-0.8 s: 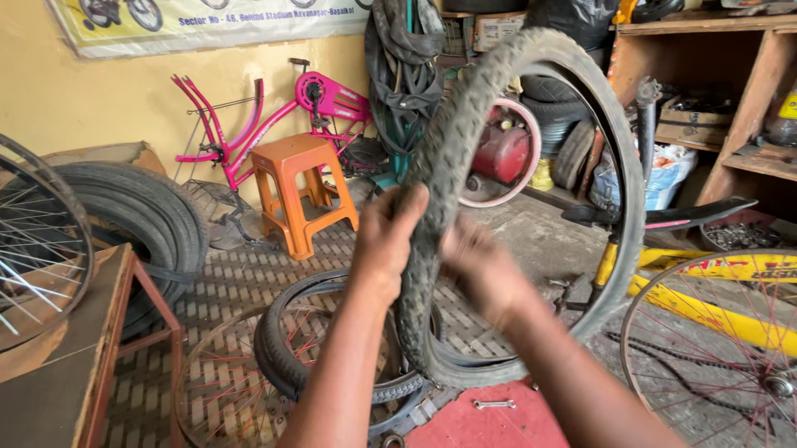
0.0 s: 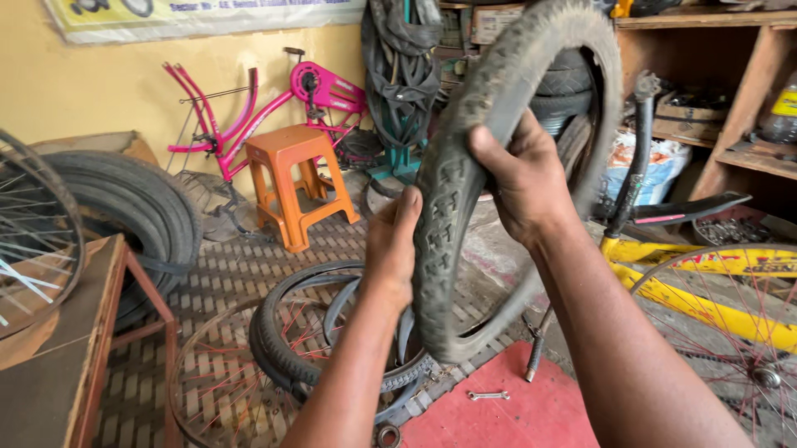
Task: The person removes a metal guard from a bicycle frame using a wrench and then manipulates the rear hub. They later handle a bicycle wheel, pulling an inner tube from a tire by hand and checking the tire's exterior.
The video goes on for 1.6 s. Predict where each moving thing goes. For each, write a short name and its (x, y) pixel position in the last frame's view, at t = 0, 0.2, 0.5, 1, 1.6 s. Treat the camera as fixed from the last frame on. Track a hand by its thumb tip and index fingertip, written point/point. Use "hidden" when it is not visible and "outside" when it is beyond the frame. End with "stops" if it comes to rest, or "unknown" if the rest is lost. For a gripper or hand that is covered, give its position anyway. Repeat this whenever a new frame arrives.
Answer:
worn knobby bicycle tire: (513, 178) (543, 199) (517, 189) (476, 200) (550, 230)
left hand: (411, 195)/(433, 205) (414, 192)/(428, 202) (415, 152)/(435, 171) (380, 224)/(416, 229) (513, 206)/(520, 242)
right hand: (475, 132)/(476, 103) (470, 186)/(446, 169) (427, 318)/(413, 291) (447, 162)/(442, 149) (571, 215)/(531, 220)

